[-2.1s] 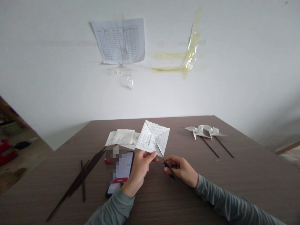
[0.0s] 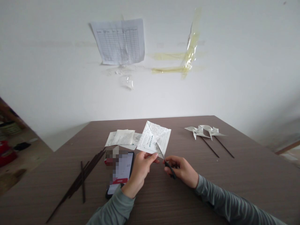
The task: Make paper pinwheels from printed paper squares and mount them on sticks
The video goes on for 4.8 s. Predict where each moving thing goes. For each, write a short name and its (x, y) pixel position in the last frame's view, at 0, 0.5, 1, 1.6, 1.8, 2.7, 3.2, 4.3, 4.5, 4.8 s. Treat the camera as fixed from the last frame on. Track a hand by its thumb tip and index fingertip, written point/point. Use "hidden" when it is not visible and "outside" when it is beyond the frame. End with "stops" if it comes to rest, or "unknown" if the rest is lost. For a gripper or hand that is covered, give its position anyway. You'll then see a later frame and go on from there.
printed paper square: (154, 139) (155, 138) (150, 137) (155, 143) (158, 147) (163, 148) (164, 146) (161, 145) stops
black-handled scissors: (166, 162) (166, 162) (166, 162) (179, 145) (178, 145) (178, 148) stops
right hand: (158, 170)/(162, 167) (158, 170)/(162, 166) (161, 171)/(162, 167) (174, 148)/(175, 144) (174, 148)/(174, 144) (170, 150)/(174, 146) (171, 148)/(175, 145) (168, 150)/(175, 146) stops

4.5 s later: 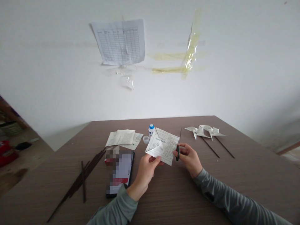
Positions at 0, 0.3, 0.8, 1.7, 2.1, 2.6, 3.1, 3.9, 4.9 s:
printed paper square: (162, 146) (162, 146) (150, 138) (148, 136) stops
black-handled scissors: (179, 148) (178, 149) (174, 156) (169, 167) stops
left hand: (164, 157)/(162, 154) (163, 158)/(162, 157) (156, 149)/(149, 154) (153, 147)/(148, 151) (151, 148)/(147, 150) stops
right hand: (169, 151)/(176, 146) (169, 151)/(175, 147) (169, 158)/(169, 155) (164, 175)/(166, 171) (164, 176)/(167, 171) (164, 176)/(166, 172) (164, 177)/(166, 172) (165, 177)/(167, 172) (166, 176)/(167, 171)

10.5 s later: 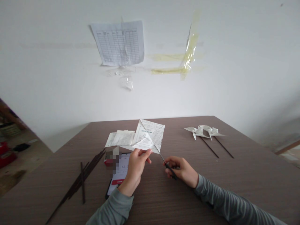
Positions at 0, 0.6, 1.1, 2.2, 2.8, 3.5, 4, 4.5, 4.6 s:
left hand: (155, 147)/(149, 153) (156, 148)/(151, 153) (155, 149)/(151, 153) (157, 149)/(152, 155) (157, 151)/(153, 156) (159, 150)/(153, 157) stops

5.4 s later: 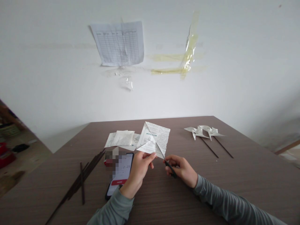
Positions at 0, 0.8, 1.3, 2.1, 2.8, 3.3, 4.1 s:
printed paper square: (154, 139) (154, 139) (153, 139) (149, 139) (158, 155) (158, 155) (163, 157)
black-handled scissors: (166, 162) (166, 162) (166, 162) (169, 164) (169, 158) (170, 155) (168, 159)
left hand: (160, 152)/(152, 160) (161, 152)/(154, 161) (160, 152)/(153, 160) (155, 152)/(151, 155) (154, 163)/(151, 158) (153, 166)/(156, 158) (160, 170)/(162, 163)
right hand: (159, 169)/(162, 165) (160, 169)/(162, 165) (159, 169)/(162, 165) (166, 170)/(165, 165) (171, 162)/(166, 157) (173, 159)/(166, 155) (172, 161)/(167, 162)

